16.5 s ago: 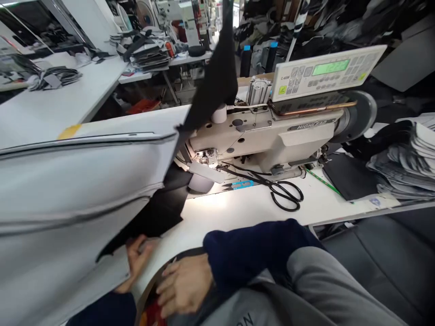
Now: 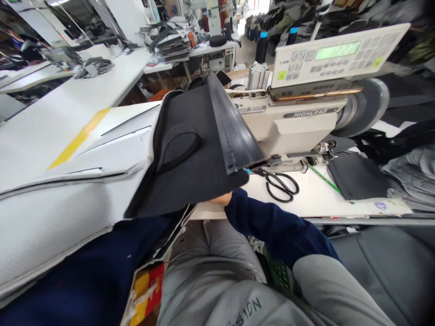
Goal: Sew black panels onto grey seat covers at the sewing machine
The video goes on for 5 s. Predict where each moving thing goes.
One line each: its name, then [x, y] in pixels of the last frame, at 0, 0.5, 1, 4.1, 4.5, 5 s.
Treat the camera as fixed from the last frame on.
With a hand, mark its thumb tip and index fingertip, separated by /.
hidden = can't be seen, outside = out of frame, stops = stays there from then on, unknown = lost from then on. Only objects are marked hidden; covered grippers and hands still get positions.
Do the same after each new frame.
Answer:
grey seat cover with black flap: hidden [100, 183] [121, 185] [146, 143] [140, 140] [142, 149]
glossy black plastic strip: hidden [199, 242] [199, 187] [188, 182] [185, 174] [193, 191]

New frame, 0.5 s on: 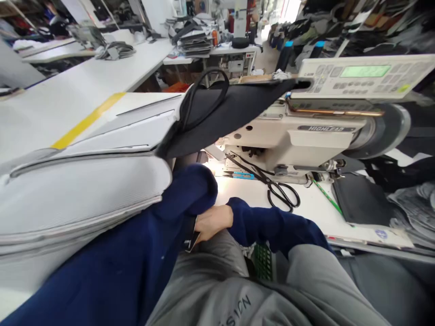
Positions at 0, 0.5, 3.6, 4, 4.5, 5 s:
grey seat cover with black flap: [109, 163] [127, 169] [157, 132] [153, 128] [153, 138] [150, 138]
glossy black plastic strip: [193, 237] [201, 183] [192, 177] [191, 168] [194, 187] [197, 182]
right hand: [194, 240]/[199, 232] [201, 232]/[207, 237] [171, 213]/[170, 202] unknown

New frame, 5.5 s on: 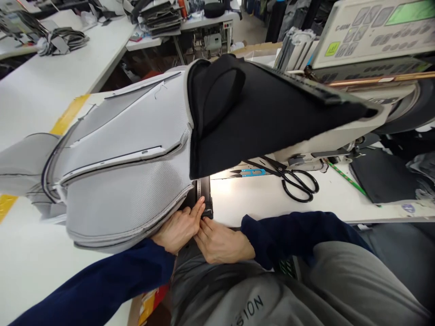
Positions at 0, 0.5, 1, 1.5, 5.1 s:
grey seat cover with black flap: [133, 149] [135, 143] [136, 136] [133, 129] [121, 129]
glossy black plastic strip: [205, 192] [204, 174] [203, 168] [202, 162] [198, 159]
left hand: [186, 217]/[203, 205] [196, 198]/[205, 189] [198, 183]/[204, 175] [199, 171]/[202, 167] [200, 186]/[211, 178]
right hand: [202, 245]/[195, 233] [202, 223]/[199, 215] [200, 205]/[198, 201] [198, 193]/[195, 187] [188, 188]/[190, 184]

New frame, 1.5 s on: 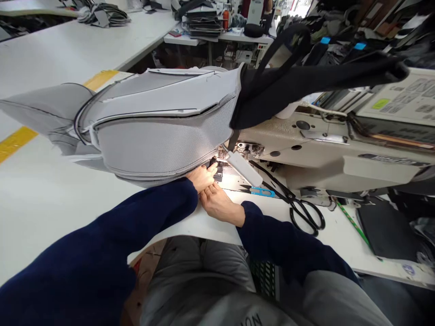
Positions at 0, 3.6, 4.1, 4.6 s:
left hand: [210, 177]/[212, 173] [213, 195]/[224, 189] [201, 178]/[213, 174] [198, 180]/[213, 178]
right hand: [204, 198]/[202, 192] [194, 191]/[196, 187] [199, 198]/[193, 190] [197, 196]/[194, 189]

